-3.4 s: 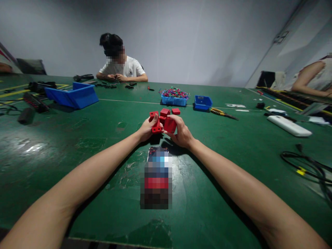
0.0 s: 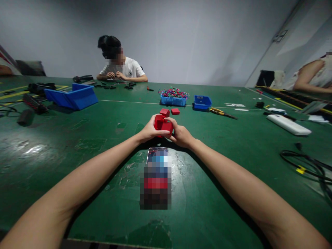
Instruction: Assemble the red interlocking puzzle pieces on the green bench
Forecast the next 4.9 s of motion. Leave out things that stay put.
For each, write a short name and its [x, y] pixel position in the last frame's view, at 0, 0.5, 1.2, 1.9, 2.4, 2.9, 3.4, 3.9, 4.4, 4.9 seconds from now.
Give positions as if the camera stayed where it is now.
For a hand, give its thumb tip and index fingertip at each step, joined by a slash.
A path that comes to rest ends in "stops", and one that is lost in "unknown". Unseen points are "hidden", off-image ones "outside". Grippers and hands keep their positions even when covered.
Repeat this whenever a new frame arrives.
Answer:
left hand: [168, 132]/[163, 116] [168, 130]/[162, 116] [161, 115]/[161, 119] [163, 118]/[166, 123] [166, 124]/[167, 121] [168, 127]/[167, 124] [169, 129]/[166, 122] [169, 128]/[164, 121] stops
right hand: [164, 134]/[165, 118] [164, 134]/[166, 114] [162, 135]/[163, 115] [162, 139]/[161, 119] [164, 132]/[165, 116] [164, 135]/[162, 118] [162, 138]/[159, 119] [162, 135]/[160, 118] [175, 120]/[174, 113] [172, 117]/[174, 109]

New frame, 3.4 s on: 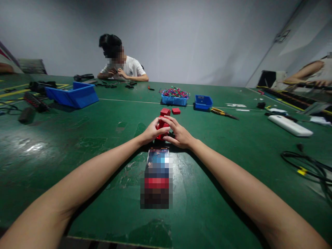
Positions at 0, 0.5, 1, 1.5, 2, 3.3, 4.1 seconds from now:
flat red puzzle block: [176, 111] [176, 111] [176, 111] [175, 112] [178, 115] [177, 127] [173, 124]
right hand: [163, 138]/[160, 119] [163, 135]/[161, 117] [176, 120]/[175, 113] [173, 117]/[175, 109] [175, 118]/[178, 116] [173, 129]/[173, 117] [170, 129]/[169, 119]

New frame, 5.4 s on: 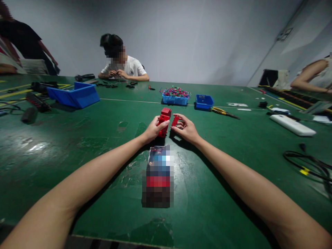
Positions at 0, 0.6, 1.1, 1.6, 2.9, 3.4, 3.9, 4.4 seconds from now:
left hand: [169, 121]/[166, 119] [168, 120]/[163, 116] [169, 123]/[163, 115] [167, 119]/[163, 116] [174, 130]/[166, 116] [173, 128]/[166, 117] [171, 124]/[165, 117] [171, 123]/[165, 117]
right hand: [171, 128]/[172, 116] [169, 132]/[169, 117] [168, 132]/[168, 118] [168, 135]/[167, 119] [172, 131]/[174, 113] [177, 126]/[175, 116] [175, 126]/[179, 119] [177, 123]/[181, 117]

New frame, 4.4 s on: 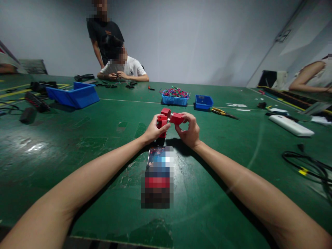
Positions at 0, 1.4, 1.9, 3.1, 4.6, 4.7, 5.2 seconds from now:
right hand: [177, 124]/[181, 118] [170, 131]/[172, 126] [173, 128]/[173, 123] [175, 127]/[178, 120] [174, 129]/[175, 121] stops

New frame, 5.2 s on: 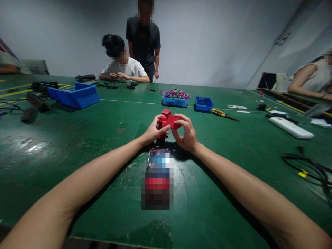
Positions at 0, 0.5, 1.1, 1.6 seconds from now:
right hand: [174, 130]/[175, 124] [175, 127]/[177, 116] [176, 125]/[176, 120] [175, 122]/[178, 116]

